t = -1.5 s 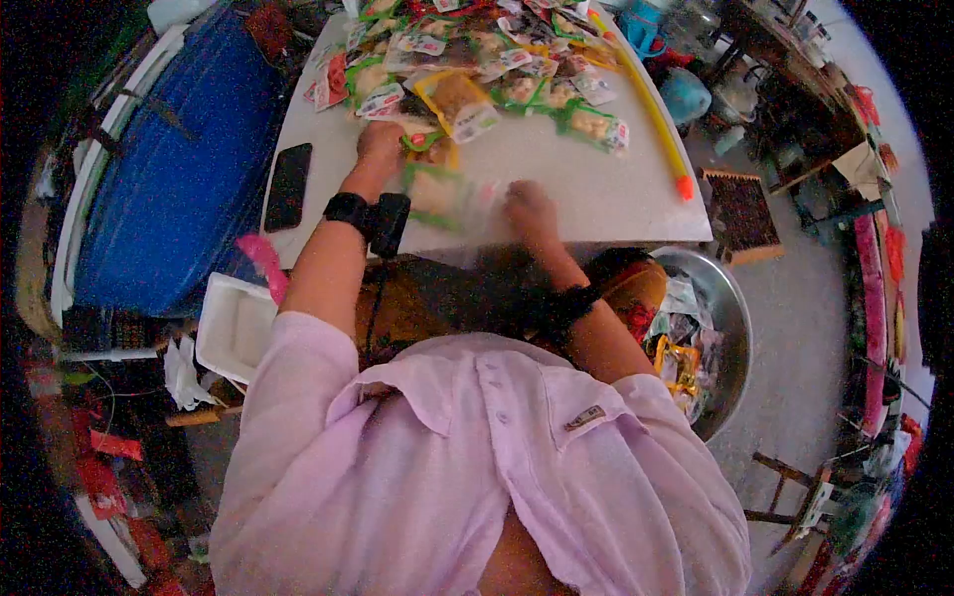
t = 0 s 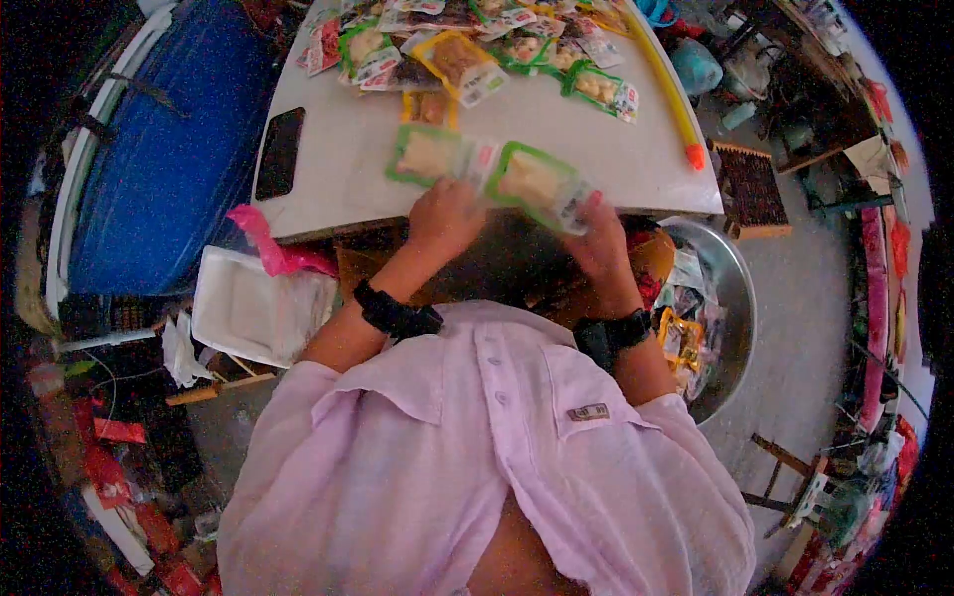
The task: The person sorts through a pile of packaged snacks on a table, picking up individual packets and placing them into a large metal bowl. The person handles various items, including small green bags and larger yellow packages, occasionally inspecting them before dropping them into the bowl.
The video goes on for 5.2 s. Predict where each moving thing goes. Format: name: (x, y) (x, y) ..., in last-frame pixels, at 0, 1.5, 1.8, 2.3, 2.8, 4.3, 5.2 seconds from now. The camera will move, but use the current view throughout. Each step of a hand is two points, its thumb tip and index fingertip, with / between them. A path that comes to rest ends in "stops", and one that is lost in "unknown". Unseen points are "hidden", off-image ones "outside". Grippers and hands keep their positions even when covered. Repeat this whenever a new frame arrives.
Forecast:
green snack packet: (441, 158) (419, 149) (402, 145) stops
green snack packet: (543, 188) (387, 190) (377, 180) (369, 174) stops
green snack packet: (368, 55) (368, 55) (368, 55) (368, 55) (362, 59) (502, 174) (493, 169)
clear plastic bag: (440, 176) (422, 175) (410, 171) stops
left hand: (477, 205)/(463, 199) (459, 205)/(451, 200) (454, 199)/(446, 193) (384, 102)/(372, 84) (358, 92)/(358, 91) (438, 185)/(433, 182) (447, 192)/(443, 187)
right hand: (571, 206)/(565, 193) (464, 202)/(466, 196) (454, 192)/(456, 188) (500, 159)/(504, 156) (496, 163)/(501, 158) (547, 211)/(546, 202) (528, 211)/(537, 201)

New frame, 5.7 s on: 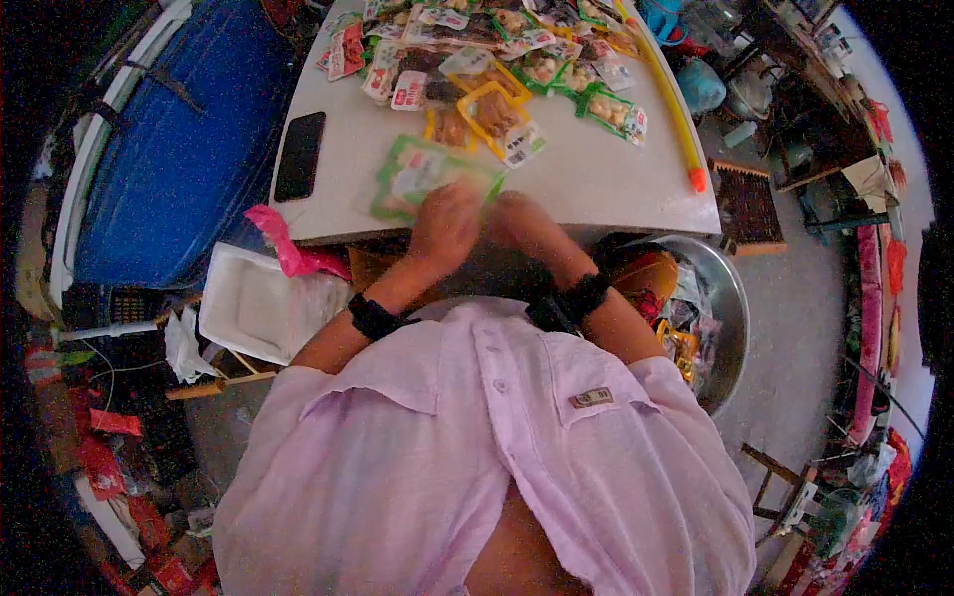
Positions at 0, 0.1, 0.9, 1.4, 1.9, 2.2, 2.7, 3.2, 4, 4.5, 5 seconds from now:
clear plastic bag: (434, 183) (436, 185) (423, 149) (521, 243) (725, 286) (714, 341) (685, 371) hidden hidden hidden hidden
clear plastic bag: hidden hidden hidden hidden hidden hidden hidden hidden hidden (304, 322) (265, 296)
left hand: (474, 217)/(472, 209) (474, 222)/(476, 209) (405, 138)/(415, 128) (517, 229)/(528, 223) (446, 211)/(446, 199) (449, 214)/(449, 204) (453, 213)/(454, 202) (413, 235)/(410, 224) (294, 318)/(289, 315) (286, 322)/(284, 323) (239, 297)/(242, 294)
right hand: (490, 225)/(488, 217) (478, 219)/(476, 213) (555, 185)/(556, 179) (569, 247)/(578, 241) (747, 308)/(746, 308) (718, 345)/(718, 347) (708, 377)/(708, 381) (676, 299)/(681, 293) (665, 274)/(670, 265) (664, 271)/(669, 262) (675, 255)/(678, 246)

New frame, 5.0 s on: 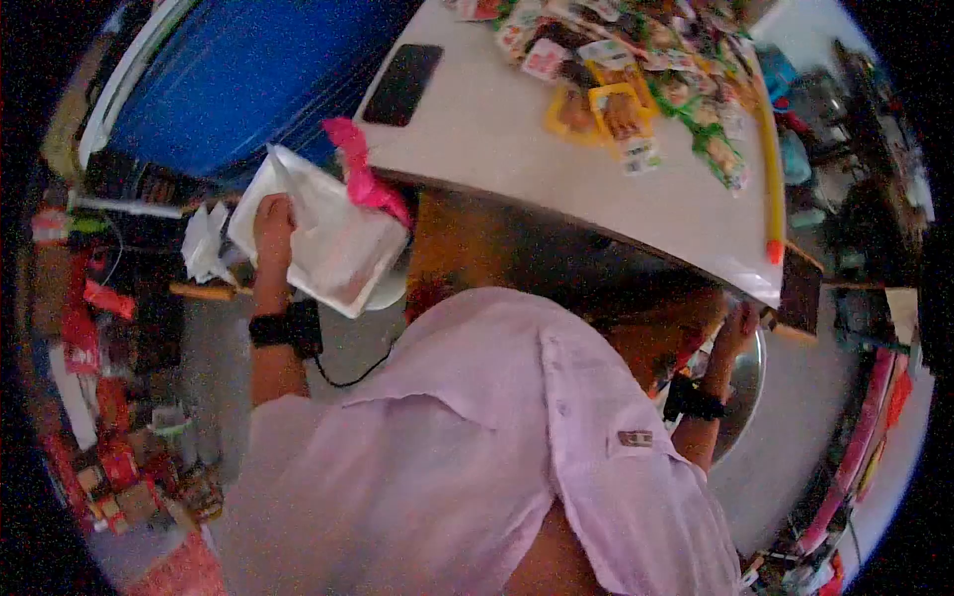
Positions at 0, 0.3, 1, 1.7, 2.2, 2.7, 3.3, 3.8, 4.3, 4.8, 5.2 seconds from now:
yellow snack packet: (623, 125) (623, 125) (623, 125) (666, 153) (643, 199) (600, 179) (589, 171) (580, 132) (606, 148) stops
yellow snack packet: (616, 73) (616, 73) (616, 73) (616, 73) (616, 73) (616, 73) (616, 73) (616, 73) (616, 73) (633, 107) (643, 121)
clear plastic bag: (316, 209) (444, 92) (621, 138) (586, 134) (604, 144) (617, 153) (609, 153) (620, 143) (646, 165) stops
left hand: (287, 202)/(291, 199) (438, 138)/(435, 132) (552, 164)/(547, 161) (569, 174)/(565, 168) (581, 179)/(583, 157) (570, 191)/(581, 166) (572, 192)/(587, 177) (585, 175)/(588, 156) (598, 60)/(585, 32) (602, 63)/(590, 51) (614, 83)/(602, 75)
right hand: (732, 307)/(736, 299) (680, 213)/(680, 202) (599, 168)/(607, 164) (687, 167)/(685, 167) (660, 213)/(661, 199) (612, 203)/(622, 187) (621, 208)/(624, 199) (634, 177)/(638, 173) (644, 185)/(645, 181) stops

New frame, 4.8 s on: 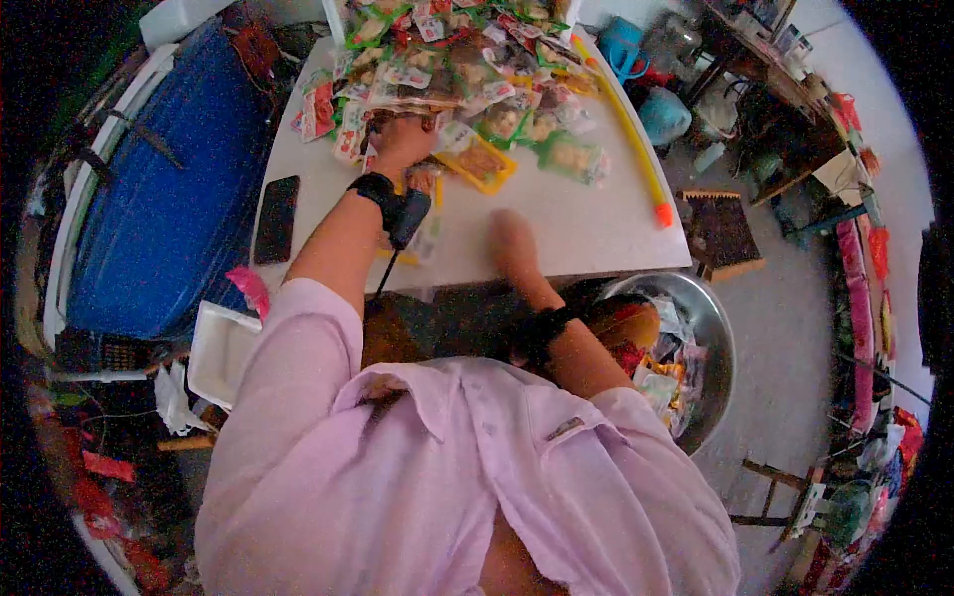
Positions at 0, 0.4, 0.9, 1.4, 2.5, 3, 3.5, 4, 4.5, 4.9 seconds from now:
yellow snack packet: (416, 238) (416, 238) (416, 238) (416, 238) (416, 238) (416, 238) (382, 242) hidden hidden hidden
yellow snack packet: (473, 156) (484, 166) (499, 169) (510, 213) (477, 259) (392, 260) (373, 265) (366, 257) stops
yellow snack packet: (423, 182) (423, 182) (423, 182) (423, 182) (423, 182) (423, 182) (423, 182) (432, 194) (452, 191) (467, 179)
clear plastic bag: (419, 249) (419, 249) (419, 249) (419, 249) (385, 265) (385, 264) (385, 255) (412, 272) stops
pink-labeled dark meat packet: (393, 158) (393, 158) (393, 158) (393, 158) (393, 158) (393, 158) (393, 158) (393, 158) (465, 152) (475, 168)
left hand: (429, 131)/(418, 123) (443, 145)/(432, 142) (455, 158)/(443, 151) (537, 244)/(537, 231) (424, 263)/(419, 260) (429, 273)/(423, 272) (424, 277)/(421, 271) (418, 194)/(401, 188) (460, 183)/(431, 157) (455, 156)/(454, 164)
right hand: (494, 227)/(494, 226) (493, 230)/(496, 229) (493, 231)/(495, 225) (516, 236)/(516, 223) (495, 275)/(497, 259) (452, 284)/(450, 268) (444, 262)/(444, 252) (475, 229)/(479, 223) (481, 227)/(483, 218) (494, 220)/(507, 204)

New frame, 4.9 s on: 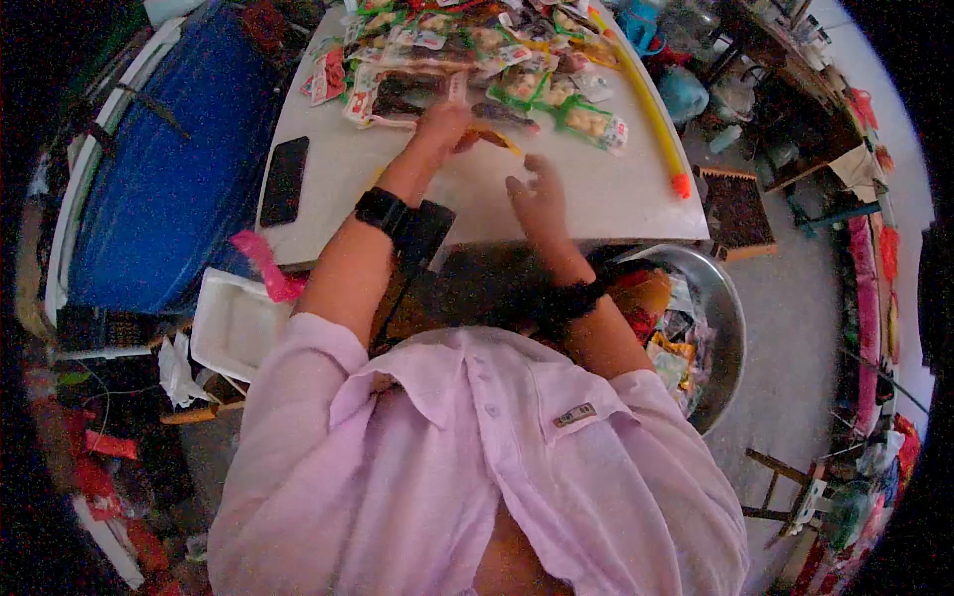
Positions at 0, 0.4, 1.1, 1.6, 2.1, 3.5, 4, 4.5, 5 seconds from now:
yellow snack packet: (484, 137) (499, 160) (520, 204) (477, 211) (415, 213) hidden hidden hidden hidden
clear plastic bag: (432, 228) (432, 228) (411, 208) (408, 209) (407, 210) (424, 203) (555, 294) (721, 330) (655, 388)
left hand: (473, 112)/(472, 120) (479, 123)/(481, 131) (441, 223)/(435, 221) (446, 226)/(442, 222) (456, 232)/(452, 225) (392, 169)/(404, 164) (475, 259)/(488, 246) (448, 325)/(446, 319) (442, 332)/(442, 327)
right hand: (512, 176)/(526, 160) (512, 178)/(517, 152) (557, 208)/(546, 202) (482, 228)/(472, 209) (474, 245)/(473, 241) (528, 182)/(540, 145) (579, 290)/(584, 281) (732, 333)/(730, 336) (665, 405)/(666, 406)

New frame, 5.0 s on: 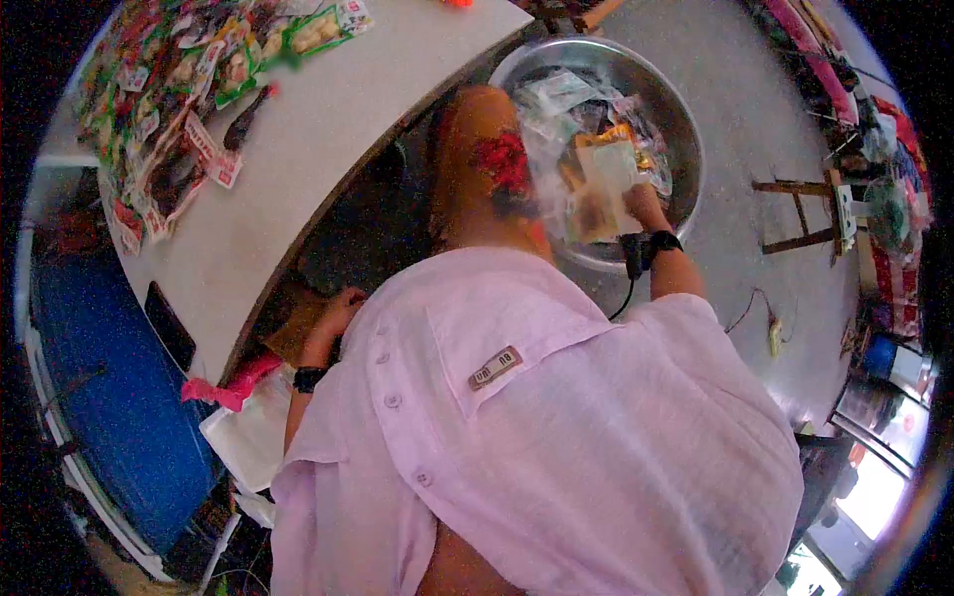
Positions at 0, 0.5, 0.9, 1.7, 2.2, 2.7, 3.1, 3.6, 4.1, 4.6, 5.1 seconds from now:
clear plastic bag: hidden hidden hidden (285, 413) (171, 347) (213, 276) (258, 219) (244, 217) (247, 228) (247, 231) (239, 231)
pink-labeled dark meat packet: (240, 133) (240, 133) (240, 133) (240, 133) (240, 133) (240, 133) (240, 133) (240, 133) (242, 127) (270, 129) (269, 117)
left hand: (365, 304)/(364, 297) (339, 297)/(339, 289) (261, 384)/(254, 383) (266, 433)/(267, 435) (189, 341)/(185, 345) (246, 222)/(239, 218) (246, 213)/(247, 210) (250, 224)/(247, 225) (262, 224)/(259, 228) (260, 221)/(257, 223) (254, 218)/(250, 220)
right hand: (627, 197)/(629, 197) (552, 172)/(552, 166) (499, 97)/(502, 89) (491, 104)/(491, 93) (368, 74)/(367, 67) (249, 202)/(256, 183) (249, 193)/(254, 186) (247, 169)/(240, 159) (260, 116)/(259, 104) (310, 112)/(311, 81) (311, 102)/(317, 95)

